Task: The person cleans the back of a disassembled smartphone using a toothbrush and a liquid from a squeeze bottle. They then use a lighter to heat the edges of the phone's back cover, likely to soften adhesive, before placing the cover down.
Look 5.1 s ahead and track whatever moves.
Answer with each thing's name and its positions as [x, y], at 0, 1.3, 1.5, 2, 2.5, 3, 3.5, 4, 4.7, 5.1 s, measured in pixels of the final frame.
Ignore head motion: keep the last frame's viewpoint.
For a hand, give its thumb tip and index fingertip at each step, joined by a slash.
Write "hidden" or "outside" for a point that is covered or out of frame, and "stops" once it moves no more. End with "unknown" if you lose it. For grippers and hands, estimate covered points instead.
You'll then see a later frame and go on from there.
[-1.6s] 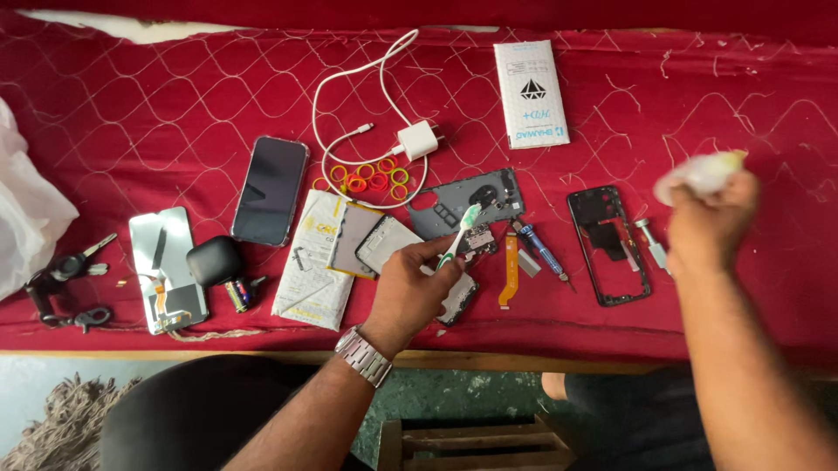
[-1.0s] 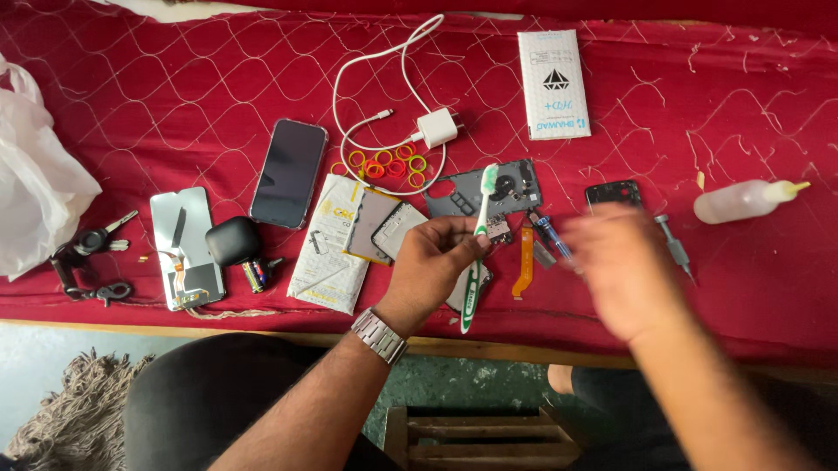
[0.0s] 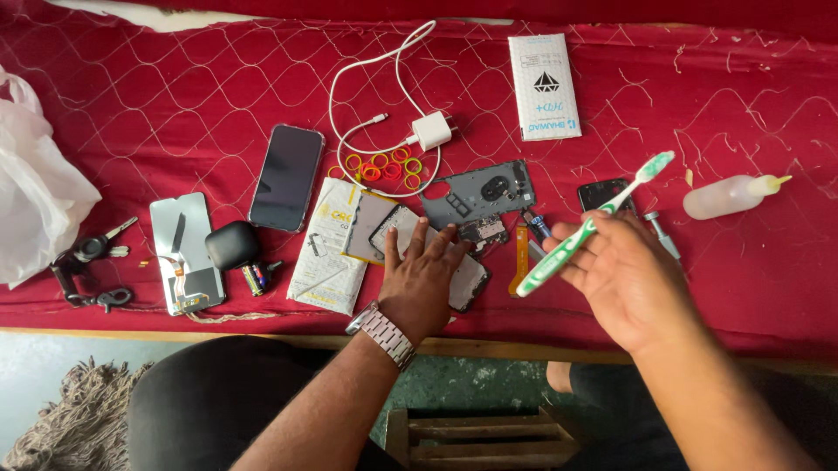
green and white toothbrush: [592, 226] [535, 235] [554, 233] [552, 235] [570, 253] [558, 245] [567, 236] [521, 253] [507, 259] [501, 264]
gray metal phone chassis: [428, 258] [469, 305] [467, 299] [474, 317] [459, 332] [471, 322] [483, 319] [489, 300] [486, 296] [483, 294]
left hand: [440, 290]/[468, 233] [461, 228]/[518, 222] [460, 227]/[513, 227] [475, 245]/[531, 266] [486, 275]/[536, 307] [485, 261]/[530, 293] [482, 256]/[522, 287] [478, 248]/[524, 252] [473, 239]/[523, 259] [476, 237]/[520, 251]
right hand: [601, 216]/[591, 220] [551, 243]/[545, 220] [559, 238]/[556, 220] [566, 240]/[561, 222] [580, 252]/[572, 243] [567, 249]/[559, 234] [580, 233]/[581, 219] [557, 246]/[557, 235] [543, 253]/[541, 244] [531, 264]/[531, 253]

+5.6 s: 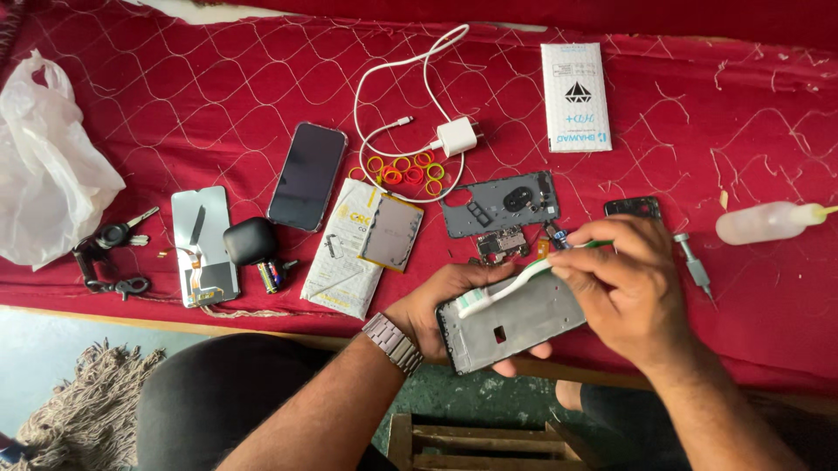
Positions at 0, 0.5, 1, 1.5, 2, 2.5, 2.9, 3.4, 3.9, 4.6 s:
green and white toothbrush: [532, 271] [553, 262] [497, 285] [480, 303] [518, 286] [510, 290] [501, 285] [510, 267] [606, 212] [596, 232]
gray metal phone chassis: [513, 317] [514, 314] [487, 249] [430, 207] [449, 206] [402, 207] [389, 201] [461, 245] [472, 276] [476, 268]
left hand: [507, 257]/[553, 293] [504, 256]/[549, 290] [460, 213]/[509, 227] [395, 191]/[442, 186] [408, 185]/[463, 186] [354, 176]/[423, 169] [325, 175]/[396, 159] [417, 197]/[480, 204] [444, 204]/[516, 227] [454, 205]/[512, 232]
right hand: [565, 269]/[566, 258] [576, 256]/[577, 245] [518, 290]/[517, 273] [501, 307]/[499, 304] [540, 285]/[539, 274] [529, 293]/[513, 308] [514, 303]/[508, 307] [518, 292]/[522, 300] [606, 237]/[600, 241] [613, 239]/[601, 239]

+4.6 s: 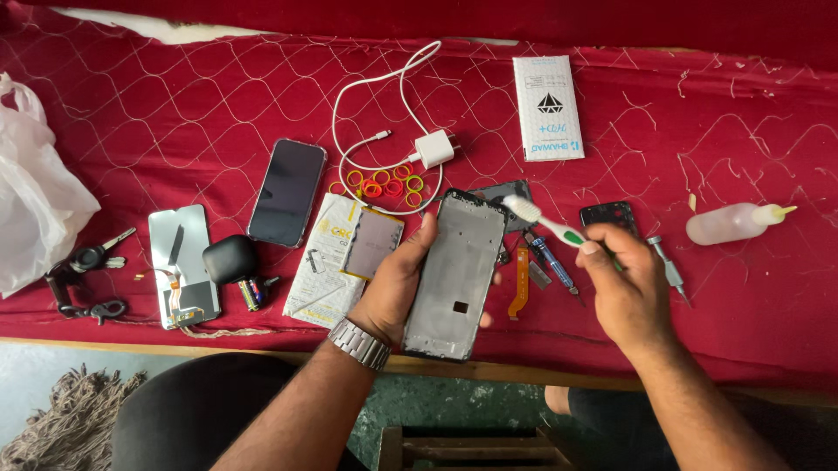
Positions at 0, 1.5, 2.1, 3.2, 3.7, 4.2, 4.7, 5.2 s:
green and white toothbrush: [570, 235] [558, 237] [558, 241] [518, 257] [506, 310] [503, 261] [509, 309] [446, 360]
gray metal phone chassis: [454, 275] [462, 282] [463, 282] [438, 254] [399, 226] [430, 235] [418, 232] [413, 237]
left hand: [430, 214]/[488, 238] [443, 223]/[491, 249] [442, 224]/[491, 250] [404, 204]/[445, 191] [340, 182]/[413, 172] [371, 188]/[439, 184] [358, 183]/[433, 181] [364, 211]/[417, 196]
right hand: [585, 242]/[575, 242] [572, 250]/[568, 247] [574, 248]/[565, 252] [532, 274]/[530, 280] [524, 326]/[533, 334] [520, 279]/[519, 266] [522, 310]/[525, 320] [459, 352]/[447, 381]

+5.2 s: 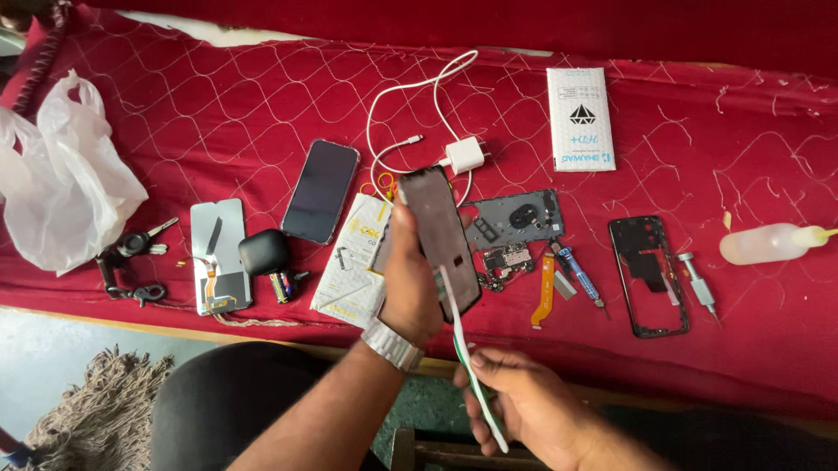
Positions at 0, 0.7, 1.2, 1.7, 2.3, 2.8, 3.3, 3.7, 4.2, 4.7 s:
green and white toothbrush: [467, 364] [572, 238] [574, 239] [608, 228] [610, 235] [580, 246] [534, 298] [498, 334] [616, 241] [609, 244]
gray metal phone chassis: [440, 241] [490, 290] [488, 287] [491, 281] [482, 276] [477, 264] [418, 217] [447, 239] [461, 271] [492, 286]
left hand: [394, 213]/[445, 200] [470, 231]/[516, 242] [462, 225]/[514, 242] [459, 216]/[522, 234] [454, 212]/[523, 234] [435, 202]/[500, 208] [353, 170]/[440, 162] [392, 191]/[465, 190] [455, 256]/[475, 226] [463, 257]/[499, 249]
right hand: [481, 357]/[468, 385] [582, 252]/[579, 246] [594, 248]/[598, 237] [617, 239]/[617, 234] [630, 245]/[629, 241] [600, 254]/[601, 249] [547, 302]/[550, 302] [512, 333]/[501, 339] [616, 255]/[624, 257] [512, 325]/[535, 268]

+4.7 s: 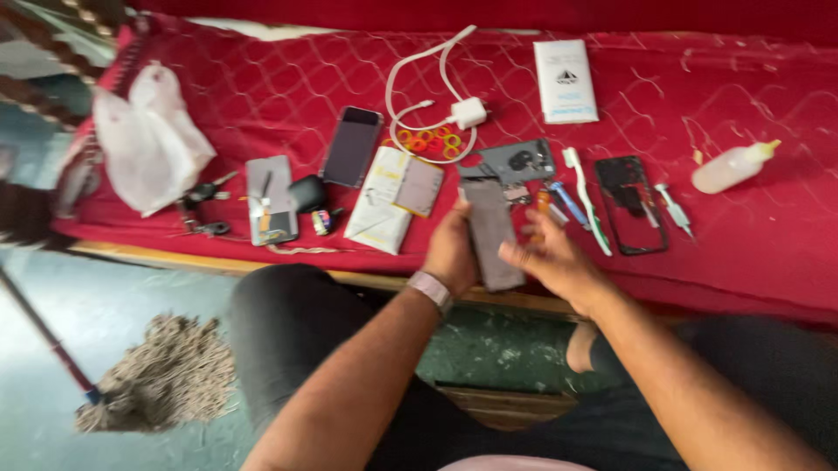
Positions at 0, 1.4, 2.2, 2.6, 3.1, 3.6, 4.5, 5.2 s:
small battery-powered tool with yellow bands: [322, 222] [373, 213] [528, 319] [539, 319] [524, 304] [524, 302] [549, 283] [545, 287]
left hand: [467, 200]/[497, 195] [383, 206]/[386, 206] [507, 313]/[494, 316] [504, 310]/[493, 303] [486, 277]/[479, 301] [492, 281]/[483, 298] [499, 263]/[496, 255] [510, 283]/[506, 277]
right hand: [509, 251]/[527, 215] [512, 306]/[511, 287] [526, 305]/[512, 283] [530, 305]/[526, 278] [524, 305]/[521, 284] [524, 301]/[521, 281] [551, 273]/[546, 258] [545, 276]/[540, 258]

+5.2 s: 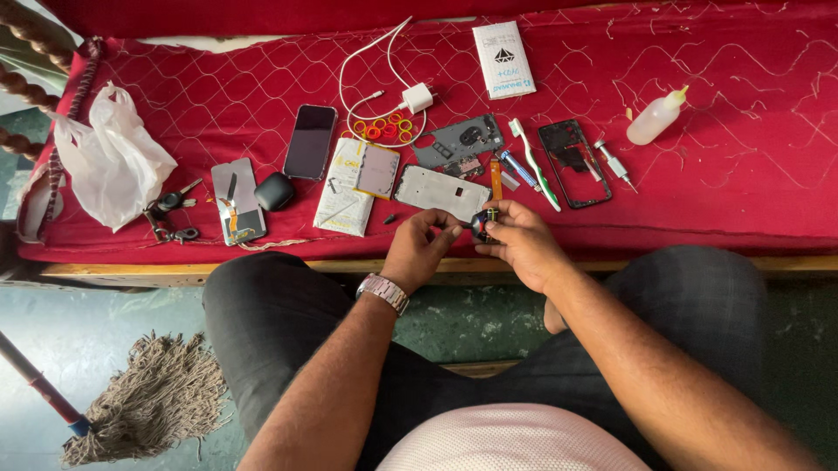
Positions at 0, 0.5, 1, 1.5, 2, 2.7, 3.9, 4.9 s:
small battery-powered tool with yellow bands: [483, 225] [471, 232] [474, 227] [483, 223] [495, 215] [487, 223] [466, 222] [471, 227]
left hand: [457, 233]/[454, 229] [448, 231]/[448, 243] [449, 230]/[447, 242] [450, 234]/[454, 243] [463, 232]/[457, 214] [467, 230]/[468, 240] [460, 221]/[469, 207] [465, 233]/[466, 228]
right hand: [489, 224]/[484, 209] [481, 235]/[475, 225] [478, 233]/[474, 217] [487, 227]/[479, 206] [503, 214]/[491, 198] [495, 221]/[482, 203] [472, 227]/[470, 206] [467, 237]/[461, 213]

